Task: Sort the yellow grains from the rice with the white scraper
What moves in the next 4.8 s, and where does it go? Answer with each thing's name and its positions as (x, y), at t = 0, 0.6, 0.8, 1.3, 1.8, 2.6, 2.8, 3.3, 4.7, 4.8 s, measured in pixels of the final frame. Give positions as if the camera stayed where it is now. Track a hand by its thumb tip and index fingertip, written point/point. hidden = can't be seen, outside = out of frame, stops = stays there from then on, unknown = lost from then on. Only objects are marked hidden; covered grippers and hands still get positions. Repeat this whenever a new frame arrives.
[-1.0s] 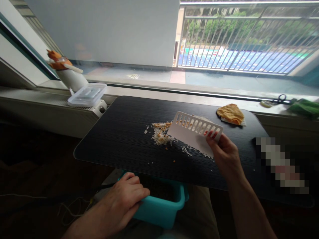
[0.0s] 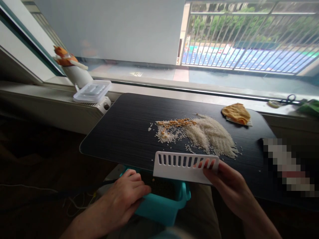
white slotted scraper: (185, 167) (200, 136) (196, 132) (194, 135) (191, 132) (197, 140) (200, 151) (192, 153) (189, 128) (188, 127)
teal plastic bin: (158, 197) (157, 196) (157, 196) (157, 196) (157, 196) (155, 195) (152, 192) (153, 186) (152, 196) (153, 196)
yellow grains: (177, 123) (177, 123) (166, 123) (165, 124) (163, 124) (166, 125) (167, 131) stops
left hand: (141, 194)/(148, 201) (138, 195)/(149, 201) (138, 195)/(146, 203) (138, 194)/(147, 201) (137, 194)/(147, 201) (136, 194)/(146, 197) (136, 195)/(146, 194) (143, 191)/(150, 188) (137, 202)/(147, 198) (136, 203)/(147, 199)
right hand: (205, 168)/(200, 165) (214, 142)/(212, 139) (208, 134)/(208, 131) (206, 137)/(205, 136) (203, 134)/(201, 132) (212, 146)/(211, 142) (214, 160)/(214, 155) (201, 165)/(203, 157) (199, 138)/(200, 133) (198, 137)/(198, 131)

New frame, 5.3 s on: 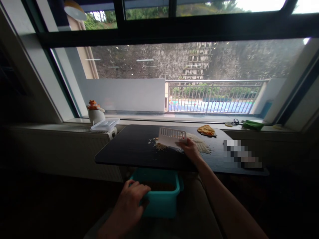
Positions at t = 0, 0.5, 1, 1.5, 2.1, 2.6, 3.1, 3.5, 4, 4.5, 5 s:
white slotted scraper: (172, 138) (173, 142) (175, 142) (176, 143) (176, 143) (173, 141) (168, 147) (166, 153) (171, 140) (169, 144) (166, 154)
teal plastic bin: (157, 193) (157, 193) (158, 193) (158, 193) (157, 192) (157, 193) (156, 192) (154, 191) (153, 191) (150, 190) (150, 190)
yellow grains: (157, 141) (156, 140) (157, 140) (157, 141) (158, 141) (156, 141) (162, 140) (167, 139) stops
left hand: (143, 200)/(152, 195) (143, 201)/(152, 197) (144, 203)/(152, 197) (144, 202)/(153, 196) (144, 201)/(153, 196) (143, 202)/(152, 196) (143, 200)/(152, 195) (141, 199)/(149, 193) (140, 199)/(149, 193) (137, 197)/(147, 191) (137, 197)/(146, 190)
right hand: (178, 142)/(179, 140) (180, 146)/(181, 145) (183, 148)/(184, 146) (183, 148)/(184, 146) (183, 148)/(184, 145) (181, 146)/(181, 142) (177, 150)/(177, 146) (177, 157)/(176, 152) (178, 144)/(179, 143) (177, 148)/(178, 144) (175, 158)/(175, 155)

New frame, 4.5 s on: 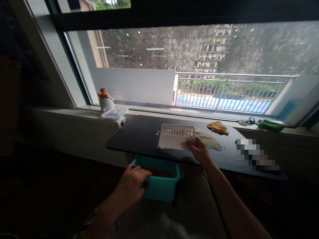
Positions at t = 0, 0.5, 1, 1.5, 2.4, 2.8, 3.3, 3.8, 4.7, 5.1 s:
white slotted scraper: (177, 137) (174, 146) (179, 139) (191, 133) (179, 135) (187, 133) (188, 136) (190, 137) (184, 134) (186, 135)
teal plastic bin: (157, 178) (156, 178) (156, 178) (160, 179) (159, 178) (161, 180) (162, 181) (162, 181) (160, 179) (159, 178)
yellow grains: (176, 131) (176, 131) (173, 132) (170, 133) (166, 137) stops
right hand: (186, 141)/(186, 138) (183, 150)/(183, 148) (184, 148)/(183, 148) (196, 139)/(196, 141) (187, 140)/(186, 141) (195, 139)/(194, 138) (197, 140)/(198, 138) (200, 141)/(200, 138) (193, 139)/(193, 139) (195, 140)/(196, 140)

